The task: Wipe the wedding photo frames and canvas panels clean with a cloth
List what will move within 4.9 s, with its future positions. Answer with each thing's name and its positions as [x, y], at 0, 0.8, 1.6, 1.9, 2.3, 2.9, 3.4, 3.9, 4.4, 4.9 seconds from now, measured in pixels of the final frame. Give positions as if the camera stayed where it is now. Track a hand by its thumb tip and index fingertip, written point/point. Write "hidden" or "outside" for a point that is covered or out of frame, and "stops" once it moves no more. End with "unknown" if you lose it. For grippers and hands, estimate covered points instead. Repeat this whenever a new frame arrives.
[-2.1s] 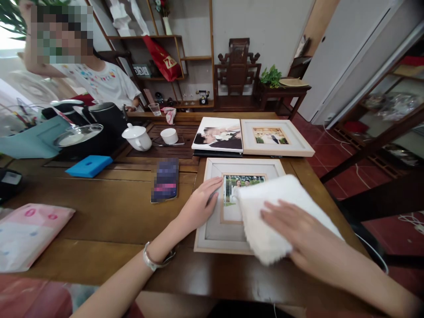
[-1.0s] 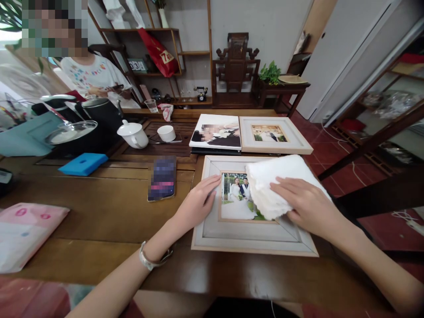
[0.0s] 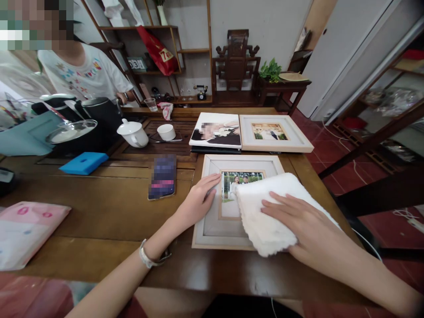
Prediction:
white fluffy cloth: [280, 213] [283, 207] [279, 197] [277, 164] [271, 219] [245, 163] [247, 157] [243, 158] [270, 187] [262, 170]
right hand: [293, 234]/[261, 211] [295, 221]/[267, 204] [291, 215]/[268, 198] [277, 182]/[261, 165] [287, 235]/[252, 215] [256, 178]/[233, 167] [253, 164]/[240, 163] [255, 168]/[234, 159] [268, 205]/[252, 189] [273, 183]/[259, 172]

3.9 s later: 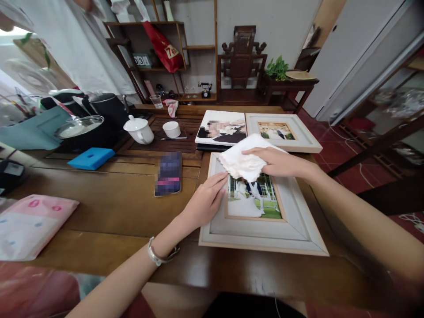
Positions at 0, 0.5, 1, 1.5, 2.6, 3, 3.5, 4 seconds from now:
white fluffy cloth: [250, 157] [278, 187] [270, 169] [256, 220] [289, 242] [280, 204] [251, 234] [280, 180]
right hand: [263, 167]/[241, 158] [275, 206]/[259, 188] [281, 183]/[267, 172] [259, 245]/[238, 224] [308, 269]/[269, 232] [275, 226]/[259, 200] [225, 253]/[227, 234] [274, 195]/[263, 178]

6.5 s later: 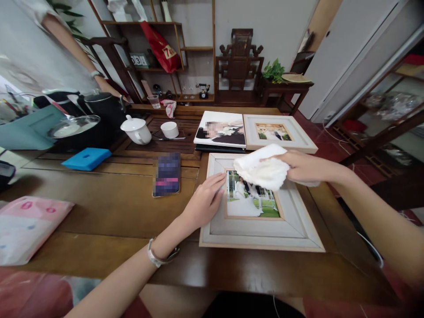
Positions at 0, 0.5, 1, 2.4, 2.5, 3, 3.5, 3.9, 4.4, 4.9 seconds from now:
white fluffy cloth: [266, 166] [241, 157] [284, 184] [280, 154] [278, 158] [270, 227] [291, 179] [280, 207] [295, 235] [257, 221]
right hand: [279, 172]/[259, 172] [255, 166]/[232, 159] [295, 200]/[266, 184] [290, 168]/[278, 148] [288, 172]/[276, 153] [283, 253]/[250, 222] [296, 197]/[277, 179] [288, 227]/[265, 204] [306, 259]/[270, 224] [246, 237]/[239, 217]

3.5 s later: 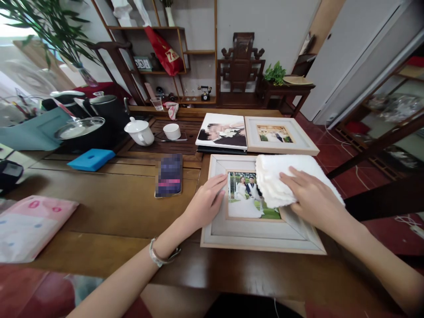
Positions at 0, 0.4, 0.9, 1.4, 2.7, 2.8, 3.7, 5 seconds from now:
white fluffy cloth: [291, 180] [281, 209] [295, 236] [258, 222] [265, 204] [263, 191] [263, 169] [294, 181]
right hand: [297, 199]/[278, 181] [289, 228]/[265, 205] [306, 261]/[270, 225] [247, 238]/[240, 218] [257, 221]/[241, 200] [248, 211]/[240, 192] [273, 187]/[257, 170] [291, 199]/[277, 177]

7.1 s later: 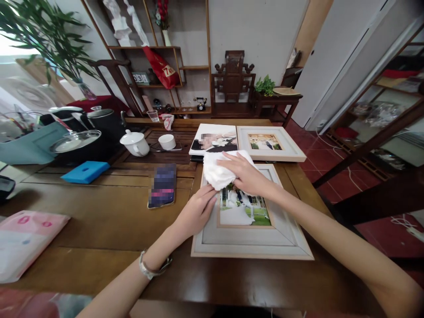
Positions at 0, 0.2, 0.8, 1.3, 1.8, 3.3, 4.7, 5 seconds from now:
white fluffy cloth: [227, 169] [230, 170] [252, 196] [262, 214] [269, 189] [236, 250] [243, 206] [254, 233]
right hand: [239, 177]/[217, 165] [242, 181]/[221, 173] [255, 213]/[238, 197] [269, 230]/[242, 214] [292, 202]/[267, 186] [210, 276]/[210, 233] [231, 230]/[223, 203] [252, 259]/[229, 230]

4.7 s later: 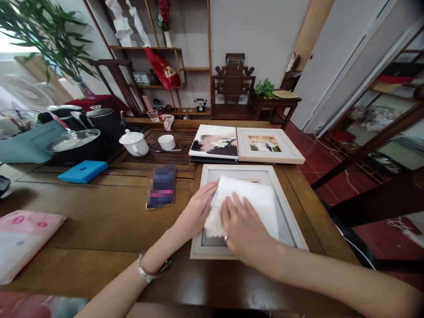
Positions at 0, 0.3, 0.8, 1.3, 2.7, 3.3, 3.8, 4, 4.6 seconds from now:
white fluffy cloth: [243, 208] [254, 235] [252, 182] [251, 184] [259, 240] [273, 169] [260, 212] [265, 184] [266, 226]
right hand: [231, 231]/[223, 204] [252, 261]/[229, 231] [254, 202]/[239, 185] [254, 197]/[238, 187] [265, 259]/[238, 238] [272, 184]/[260, 169] [265, 234]/[243, 209] [262, 197]/[250, 180] [276, 248]/[246, 228]

